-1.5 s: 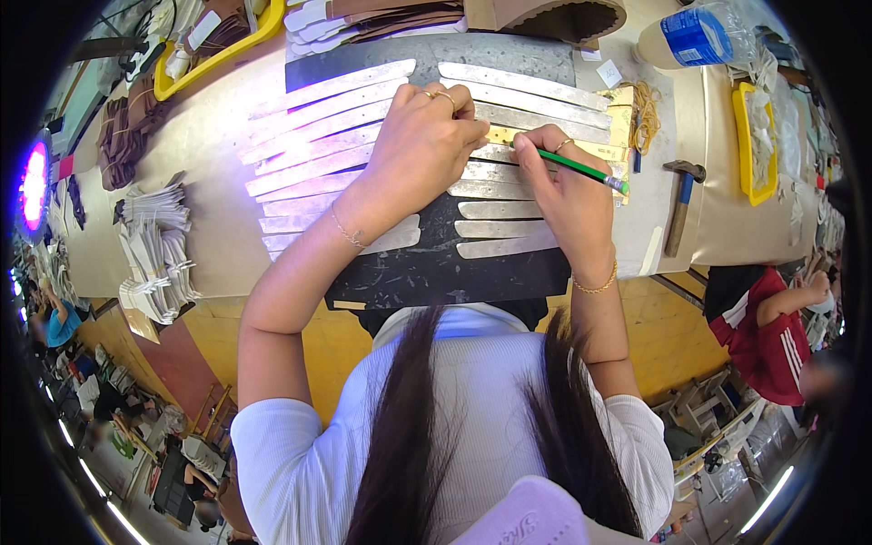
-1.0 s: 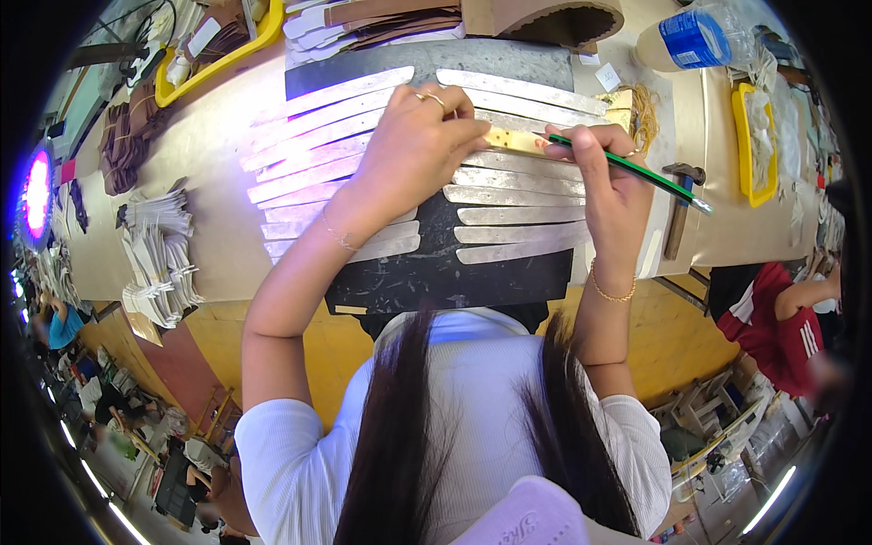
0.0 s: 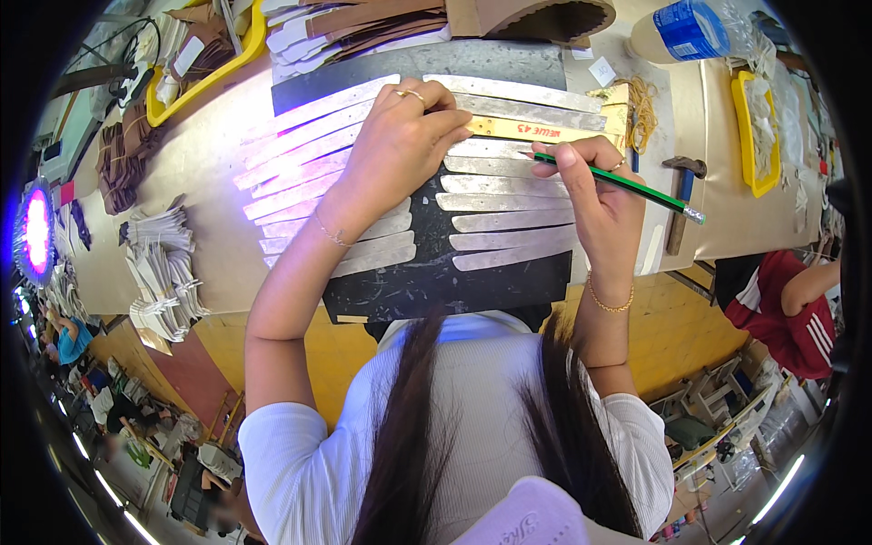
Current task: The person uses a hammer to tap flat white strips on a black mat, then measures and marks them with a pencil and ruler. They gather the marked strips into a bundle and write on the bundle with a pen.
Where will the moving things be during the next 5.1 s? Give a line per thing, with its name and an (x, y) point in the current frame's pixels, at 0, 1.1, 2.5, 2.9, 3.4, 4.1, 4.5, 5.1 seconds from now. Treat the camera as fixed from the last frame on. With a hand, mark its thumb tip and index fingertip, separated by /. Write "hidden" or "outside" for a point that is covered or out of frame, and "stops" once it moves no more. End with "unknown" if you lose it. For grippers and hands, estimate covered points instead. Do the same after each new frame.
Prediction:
green pencil: (616, 180) (557, 152) (599, 168) (559, 131) (549, 113) (614, 138) (610, 136) (555, 85)
yellow ruler template with red writing: (537, 132) (530, 128) (530, 109) (529, 107) (526, 104) (536, 89) (535, 91) (527, 88)
left hand: (465, 135)/(465, 118) (466, 132)/(468, 121) (460, 111)/(463, 94) (461, 109)/(464, 96) (462, 109)/(464, 99) (459, 91)/(460, 74) stops
right hand: (556, 147)/(549, 158) (501, 130)/(513, 138) (551, 123)/(542, 119) (504, 105)/(510, 117) (496, 103)/(506, 113) (564, 102)/(553, 110) (559, 103)/(550, 110) (494, 80)/(506, 93)

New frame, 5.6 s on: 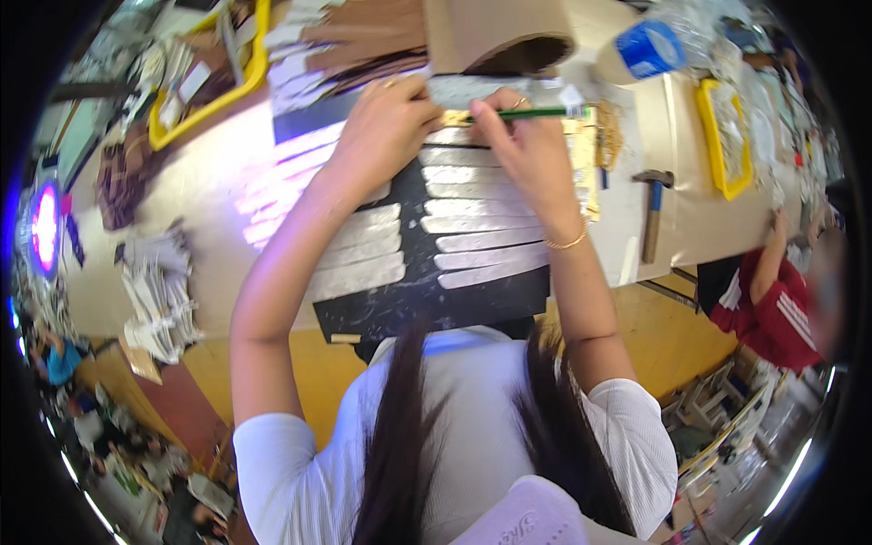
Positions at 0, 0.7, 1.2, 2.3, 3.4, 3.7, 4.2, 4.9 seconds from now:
green pencil: (525, 114) (615, 221) hidden (612, 212) stops
yellow ruler template with red writing: (497, 120) (621, 184) (625, 216) stops
bundle of white strips: (300, 204) (300, 204) (300, 204) (322, 210) (328, 265) (326, 247) (331, 258) (328, 230)
stack of white strips: (488, 202) (488, 202) (488, 202) (499, 197) (502, 243) (502, 238) (502, 225) (503, 215)
left hand: (439, 124)/(435, 112) (358, 266)/(341, 235) (331, 274)/(322, 258) (344, 279)/(342, 275) (353, 267)/(347, 255) (346, 253)/(344, 242) (352, 262)/(347, 246) (348, 234)/(344, 216)
right hand: (473, 108)/(484, 113) (623, 201)/(627, 193) (601, 202)/(600, 186) (493, 281)/(495, 273) (495, 255)/(497, 239) (492, 253)/(495, 238) (490, 243)/(489, 219) (491, 229)/(496, 209)

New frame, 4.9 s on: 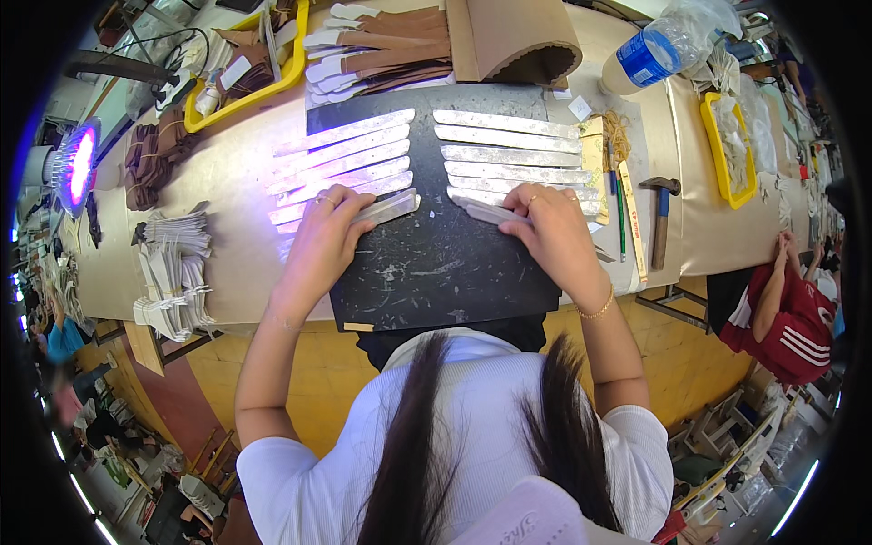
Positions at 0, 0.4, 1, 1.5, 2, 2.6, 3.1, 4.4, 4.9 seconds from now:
bundle of white strips: (352, 218) (351, 226) (348, 212) (352, 217) (351, 202) (346, 182) (346, 182) (342, 153) (344, 142)
stack of white strips: (518, 218) (514, 212) (517, 202) (511, 208) (506, 217) (510, 174) (509, 170) (479, 147) (467, 134)
left hand: (370, 225)/(367, 208) (374, 230)/(372, 217) (372, 215)/(368, 196) (377, 221)/(375, 206) (372, 205)/(370, 190) (371, 186)/(367, 166) (371, 183)/(368, 160) (353, 159)/(354, 132) (353, 147)/(348, 122)
right hand: (506, 228)/(511, 208) (505, 227)/(509, 202) (511, 212)/(515, 196) (497, 219)/(500, 200) (493, 225)/(494, 209) (506, 186)/(504, 166) (501, 177)/(499, 155) (468, 153)/(467, 133) (473, 156)/(483, 131)

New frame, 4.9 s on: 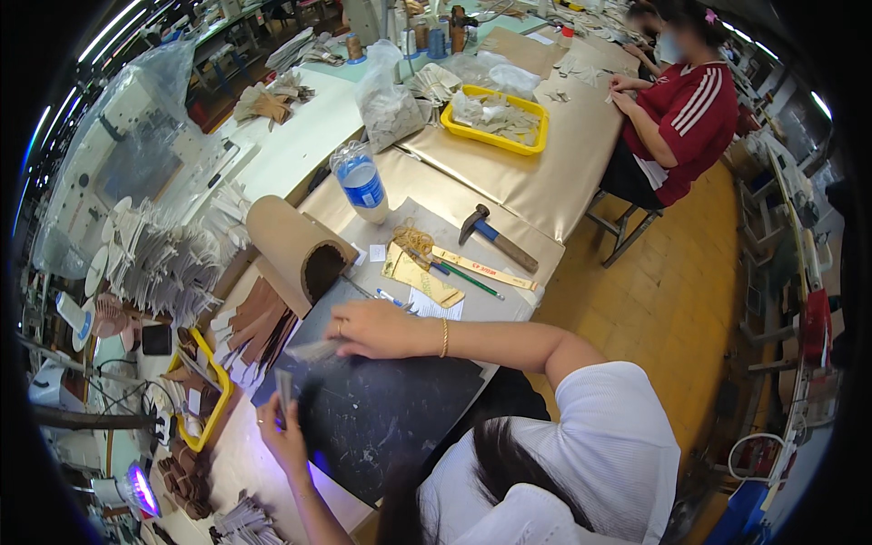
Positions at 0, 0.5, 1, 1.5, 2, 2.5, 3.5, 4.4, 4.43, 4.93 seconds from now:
bundle of white strips: (286, 406) (330, 382) (334, 411) (325, 407) (329, 409) (326, 425) (348, 407) (363, 427) (360, 426) (339, 431)
yellow rubber band: hidden hidden hidden hidden (409, 224) (387, 264) (389, 475) (331, 428) (329, 426) (309, 407)
left hand: (290, 407)/(275, 395) (306, 378)/(305, 360) (337, 418)/(325, 390) (342, 418)/(309, 393) (339, 416)/(314, 400) (331, 420)/(323, 406) (325, 413)/(342, 392) (370, 435)/(342, 405) (365, 435)/(338, 406) (316, 423)/(329, 403)
right hand: (341, 359)/(332, 340) (332, 401)/(320, 373) (335, 420)/(335, 397) (407, 246)/(408, 242) (403, 215)/(410, 214) (388, 245)/(389, 239) (424, 483)/(367, 473) (368, 427)/(331, 381) (362, 425)/(326, 377) (384, 340)/(382, 326)

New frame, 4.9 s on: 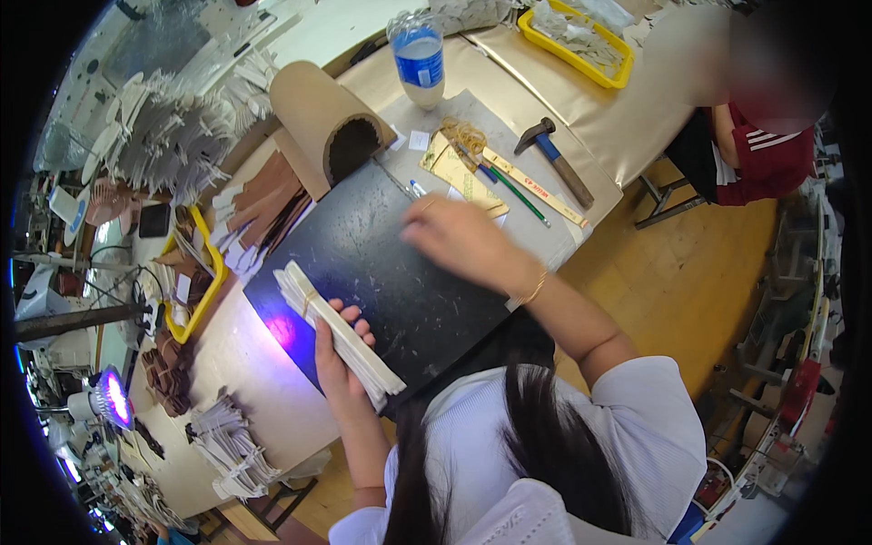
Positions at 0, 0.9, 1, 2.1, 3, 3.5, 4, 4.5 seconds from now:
bundle of white strips: (338, 334) (346, 307) (344, 309) (362, 319) stops
blue ballpoint pen: (418, 191) (416, 227) (396, 240) (420, 275) (425, 269) (420, 268) (415, 262) (412, 255)
yellow rubber band: (309, 301) (317, 277) (314, 279) (332, 273) (338, 270) stops
left hand: (314, 321)/(333, 299) (329, 291)/(335, 270) (325, 294)/(331, 269) (327, 298)/(371, 286) (334, 297)/(378, 284) (332, 301)/(378, 281) stops
right hand: (414, 238)/(414, 221) (402, 233)/(410, 232) (392, 239)/(414, 243) (349, 308)/(387, 299) (353, 298)/(392, 294) (354, 288)/(391, 292) (349, 286)/(388, 283) (349, 277)/(390, 275)

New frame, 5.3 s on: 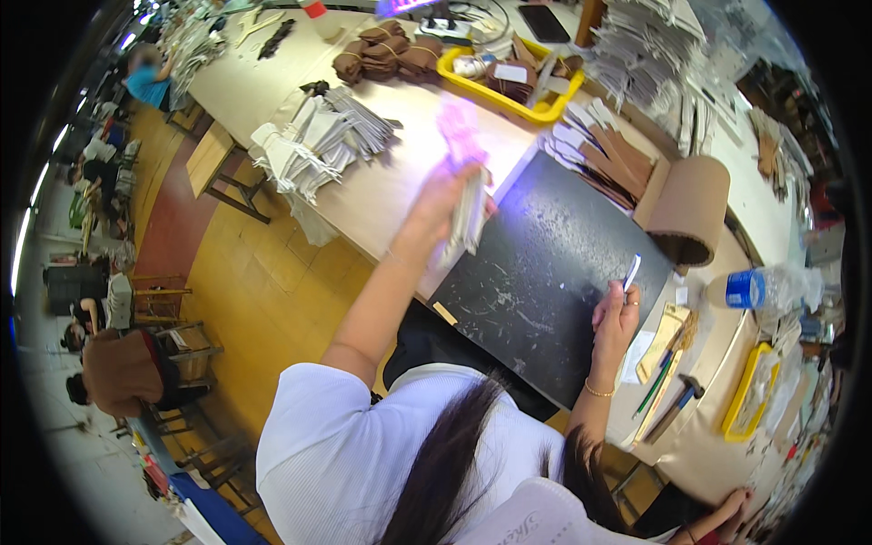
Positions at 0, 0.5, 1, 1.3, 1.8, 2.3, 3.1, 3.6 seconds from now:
bundle of white strips: (467, 191) (338, 92) hidden hidden hidden hidden hidden hidden
blue ballpoint pen: (627, 282) (617, 282) (608, 276) (674, 350) (673, 362) stops
left hand: (481, 158)/(481, 163) (369, 95)/(318, 92) (388, 71)/(363, 49) (378, 69)/(359, 47) (551, 204)/(578, 175) (609, 364)/(642, 358) (614, 366)/(631, 356) (597, 345)/(609, 348)
right hand: (619, 284)/(609, 286) (619, 281)/(600, 284) (600, 274)/(602, 266) (658, 345)/(669, 338) (674, 425)/(681, 426) (683, 426)/(680, 424) (676, 433)/(673, 434) (664, 426)/(664, 426)

